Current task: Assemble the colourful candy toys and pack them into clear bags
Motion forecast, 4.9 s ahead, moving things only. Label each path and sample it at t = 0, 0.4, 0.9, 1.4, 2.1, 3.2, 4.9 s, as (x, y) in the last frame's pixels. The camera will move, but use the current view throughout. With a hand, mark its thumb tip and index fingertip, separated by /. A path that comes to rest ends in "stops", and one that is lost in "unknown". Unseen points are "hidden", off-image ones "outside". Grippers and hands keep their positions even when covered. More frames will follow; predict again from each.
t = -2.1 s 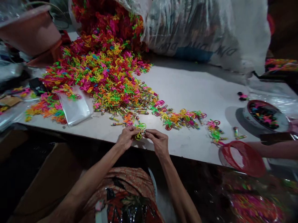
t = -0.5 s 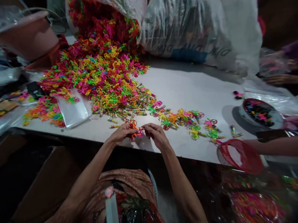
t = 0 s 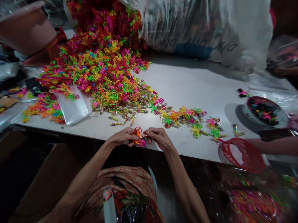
orange toy bicycle with yellow wheels: hidden hidden hidden (134, 105) (138, 126) hidden hidden
left hand: (142, 138)/(139, 141) (146, 141)/(141, 144) (137, 97)/(134, 97) (140, 104)/(135, 108) (139, 125)/(137, 124) (121, 95)/(127, 94) unknown
right hand: (146, 133)/(144, 134) (146, 137)/(145, 139) (149, 112)/(149, 111) (148, 113)/(147, 108) (145, 125)/(143, 123) (140, 110)/(139, 108) unknown

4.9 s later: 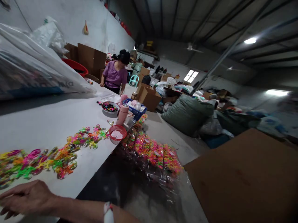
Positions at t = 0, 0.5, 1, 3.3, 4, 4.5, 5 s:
green and red toy bicycle: hidden hidden outside (6, 199) hidden hidden hidden

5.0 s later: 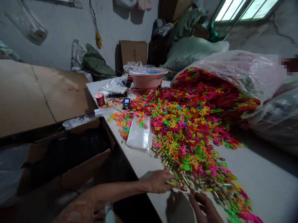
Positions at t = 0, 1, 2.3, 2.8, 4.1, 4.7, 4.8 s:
yellow and orange toy bicycle: hidden hidden hidden hidden (184, 210) outside outside
bunch of candy tubes: hidden (195, 205) (211, 219) (211, 219) outside outside outside
left hand: (171, 188)/(176, 184) (176, 179)/(183, 178) (198, 157)/(199, 161) (182, 142)/(183, 145) (185, 219)/(188, 205) outside/(193, 220) outside/(193, 221)
right hand: (185, 192)/(186, 190) (187, 201)/(184, 201) (201, 217)/(203, 216) (205, 215)/(201, 214) outside/(202, 222) outside outside

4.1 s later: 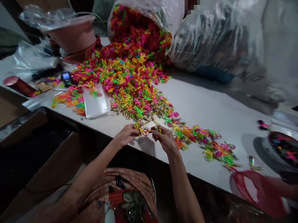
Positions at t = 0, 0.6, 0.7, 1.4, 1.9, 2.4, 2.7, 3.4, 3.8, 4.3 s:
yellow and orange toy bicycle: (141, 129) (144, 137) (145, 138) hidden hidden hidden hidden hidden hidden hidden
green toy bicycle: hidden hidden hidden hidden hidden (136, 103) (142, 117) (146, 131) (145, 135) hidden
bunch of candy tubes: (156, 128) (159, 132) (158, 133) (212, 145) (158, 126) (159, 124) (153, 121) (156, 129) (156, 134) (204, 136)
left hand: (142, 133)/(143, 126) (146, 138)/(147, 131) (146, 139)/(148, 132) (142, 114)/(145, 114) (140, 112)/(145, 105) (135, 101)/(137, 100) (146, 120)/(142, 115) (148, 131)/(148, 128) (150, 137)/(148, 135) (142, 112)/(144, 111)
right hand: (151, 130)/(151, 129) (154, 136)/(153, 134) (154, 136)/(153, 135) (201, 139)/(201, 141) (157, 128)/(155, 129) (158, 123)/(157, 125) (150, 121)/(149, 121) (153, 131)/(153, 130) (151, 134)/(151, 134) (195, 132)/(194, 132)

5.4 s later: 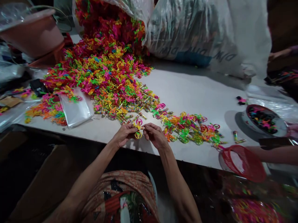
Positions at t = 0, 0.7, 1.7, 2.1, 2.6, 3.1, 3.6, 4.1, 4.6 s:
yellow and pink toy bicycle: (138, 128) (171, 123) hidden hidden hidden hidden hidden hidden hidden
orange and yellow toy bicycle: hidden hidden (133, 124) (134, 127) (154, 127) hidden hidden hidden hidden
green toy bicycle with pink wheel: hidden hidden hidden hidden hidden hidden (118, 96) (132, 120) (136, 119)
left hand: (140, 129)/(139, 129) (131, 119)/(131, 118) (135, 124)/(135, 118) (135, 126)/(133, 121) (138, 126)/(138, 120) (131, 102)/(135, 98) (124, 95)/(120, 96) (132, 118)/(131, 116) unknown
right hand: (145, 126)/(144, 128) (181, 123)/(178, 124) (139, 123)/(137, 125) (139, 125)/(138, 127) (162, 127)/(159, 127) (136, 118)/(133, 117) (141, 119)/(144, 120) (135, 117)/(137, 117) (143, 116)/(145, 116)

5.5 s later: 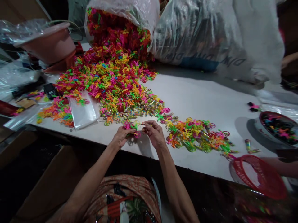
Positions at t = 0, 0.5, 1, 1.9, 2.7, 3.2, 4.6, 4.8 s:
green toy bicycle with pink wheel: (136, 129) (138, 131) (139, 136) hidden hidden hidden hidden hidden
pink and green toy bicycle: (128, 128) (128, 127) (129, 130) (133, 132) (133, 131) (133, 131) (138, 137) (140, 138)
small candy tube: (142, 125) (142, 131) (144, 133) hidden hidden hidden hidden hidden
small candy tube: hidden hidden hidden hidden (152, 107) (141, 132) (142, 136) (143, 135)
left hand: (138, 131)/(134, 128) (139, 132)/(136, 129) (140, 136)/(137, 131) (138, 129)/(137, 126) (138, 129)/(136, 128) (139, 132)/(137, 130) (139, 137)/(138, 131) (142, 137)/(139, 132)
right hand: (144, 125)/(145, 124) (144, 129)/(143, 130) (145, 130)/(144, 133) (175, 120)/(181, 114) (155, 109)/(152, 107) (142, 130)/(142, 132) (142, 134)/(142, 136) (142, 136)/(143, 138)

